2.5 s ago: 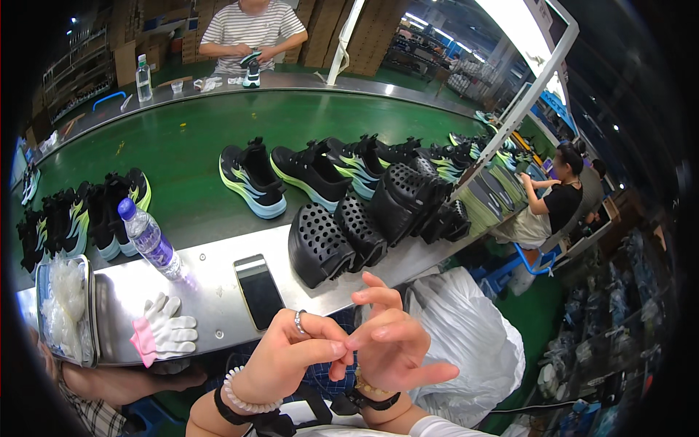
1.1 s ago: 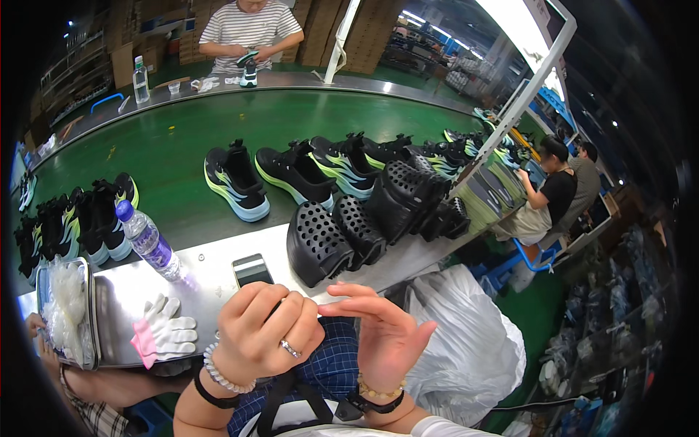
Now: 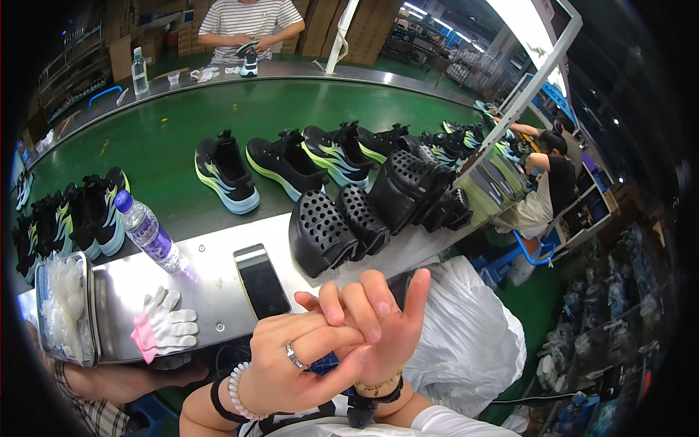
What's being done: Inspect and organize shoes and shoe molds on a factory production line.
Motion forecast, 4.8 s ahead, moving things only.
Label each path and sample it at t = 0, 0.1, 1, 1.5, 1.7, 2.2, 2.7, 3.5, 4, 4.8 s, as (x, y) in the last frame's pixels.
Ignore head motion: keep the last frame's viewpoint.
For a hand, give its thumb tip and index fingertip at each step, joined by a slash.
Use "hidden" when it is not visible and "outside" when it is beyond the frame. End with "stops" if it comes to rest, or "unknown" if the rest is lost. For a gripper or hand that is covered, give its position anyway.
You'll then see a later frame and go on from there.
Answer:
black sneaker with green-blue sole: (225, 175) (225, 175) (225, 175) (225, 175) (225, 175) (225, 175) (225, 175) (225, 175) (225, 175) (176, 182)
left hand: (358, 349)/(353, 341) (359, 351)/(354, 342) (346, 352)/(344, 344) (348, 357)/(345, 353) (350, 365)/(347, 362) (347, 359)/(341, 356) (341, 357)/(334, 354) (270, 246)/(271, 244) (275, 212)/(274, 198) (199, 209)/(181, 196)
right hand: (424, 269)/(388, 317) (430, 273)/(389, 322) (455, 289)/(399, 333) (485, 376)/(380, 375) (479, 405)/(379, 385) (435, 421)/(363, 383) (438, 430)/(363, 381) (347, 369)/(300, 279) (436, 291)/(314, 234) (326, 247)/(355, 239)

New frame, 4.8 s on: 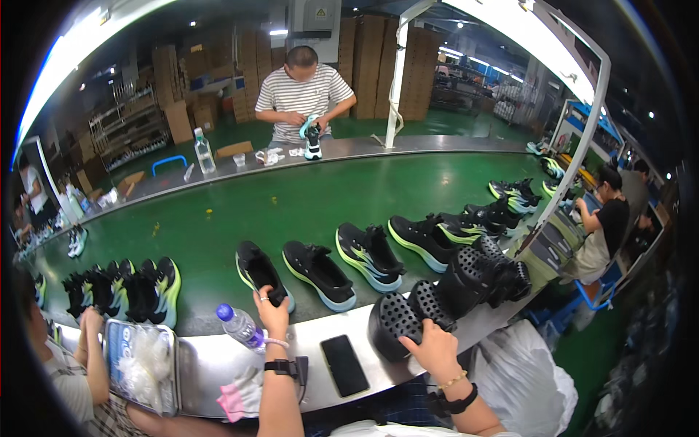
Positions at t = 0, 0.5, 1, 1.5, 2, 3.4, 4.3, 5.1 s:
black sneaker with green-blue sole: (262, 275) (298, 270) (289, 272) (284, 271) (281, 272) (268, 278) (260, 276) (250, 278)
black sneaker with green-blue sole: (319, 274) (319, 274) (319, 274) (319, 274) (319, 274) (319, 274) (319, 274) (282, 270)
black perforated shoe mold: (398, 320) (390, 286) (299, 273) hidden hidden hidden hidden hidden
black perforated shoe mold: (430, 304) (430, 304) (430, 304) (430, 304) (430, 304) (427, 307) (436, 295) (295, 269)
left hand: (285, 299)/(268, 287) (321, 299)/(310, 294) (313, 301)/(301, 288) (305, 308)/(293, 290) (292, 307)/(279, 290) (264, 279)/(251, 266) (270, 276)/(253, 263) (296, 314)/(290, 295)
right hand: (402, 337)/(427, 328) (391, 315)/(416, 306) (289, 271)/(305, 266) (292, 272)/(295, 275) (278, 278)/(286, 270) (427, 335)/(451, 309) (436, 324)/(459, 299) (286, 284)/(293, 277)

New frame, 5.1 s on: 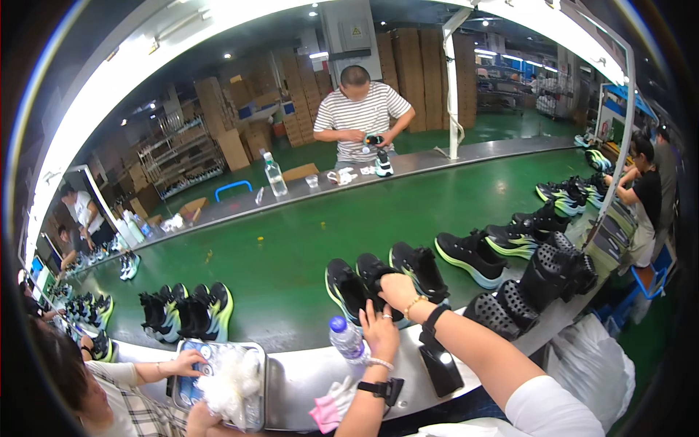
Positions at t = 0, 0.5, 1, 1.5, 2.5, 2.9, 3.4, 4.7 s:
black sneaker with green-blue sole: (347, 291) (347, 291) (346, 283) (382, 284) stops
black sneaker with green-blue sole: (378, 282) (372, 280) (395, 277) stops
black sneaker with green-blue sole: (419, 273) (419, 273) (419, 273) (416, 278) (410, 272) stops
black perforated shoe mold: (491, 314) (491, 314) (492, 316) (492, 319) (405, 262) (392, 267) hidden hidden
left hand: (392, 323)/(386, 305) (388, 325)/(382, 308) (368, 302)/(354, 285) (423, 306)/(414, 294) (392, 275)/(390, 272) (397, 293)/(386, 277) (400, 292)/(391, 273) (427, 268)/(426, 255)
right hand: (381, 295)/(388, 288) (374, 297)/(376, 296) (460, 308)/(456, 291) (498, 339)/(517, 318) (410, 275)/(414, 276) (391, 273)/(392, 272) (448, 305)/(439, 291) (550, 316)/(562, 297)

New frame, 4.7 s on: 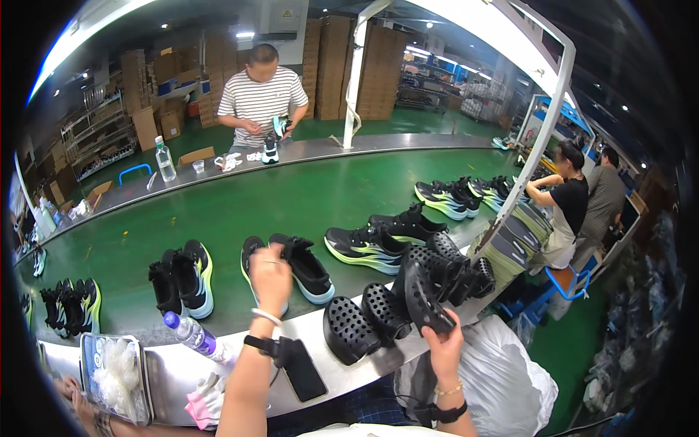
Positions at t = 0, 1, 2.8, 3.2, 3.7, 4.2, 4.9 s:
black sneaker with green-blue sole: (259, 268) (254, 276) (234, 263) (217, 272) stops
black sneaker with green-blue sole: (305, 268) (280, 265) (274, 279) (262, 271) (244, 278) stops
black sneaker with green-blue sole: (407, 226) (407, 226) (407, 226) (407, 226) (407, 226) (386, 232) (365, 253)
black perforated shoe mold: (425, 295) (290, 263) hidden hidden hidden hidden hidden
left hand: (280, 265)/(279, 251) (289, 304)/(283, 295) (252, 241)/(247, 237) (296, 287)/(286, 290) (359, 249)/(359, 240) (372, 243)/(377, 223) (373, 242)/(350, 247)
right hand: (419, 329)/(437, 308) (284, 271)/(288, 270) (355, 345)/(366, 332) (353, 347)/(363, 337) (347, 350)/(356, 342) (346, 350)/(355, 343) (352, 351)/(363, 342)

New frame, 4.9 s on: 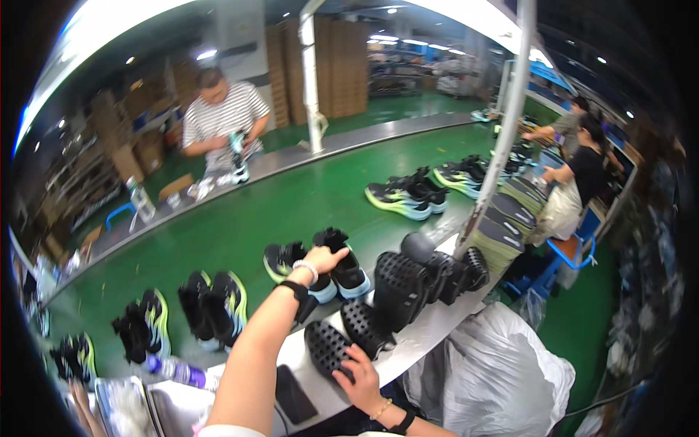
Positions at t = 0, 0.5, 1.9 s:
black sneaker with green-blue sole: (295, 270) (250, 297) (237, 301)
black sneaker with green-blue sole: (342, 263) (296, 282) (296, 282)
black perforated shoe mold: (330, 347) (335, 343) (265, 289)
left hand: (346, 251)/(327, 259) (269, 289)/(269, 290) (272, 336)/(263, 317)
right hand: (334, 372)/(344, 362) (339, 368)/(349, 353) (251, 299)/(260, 293)

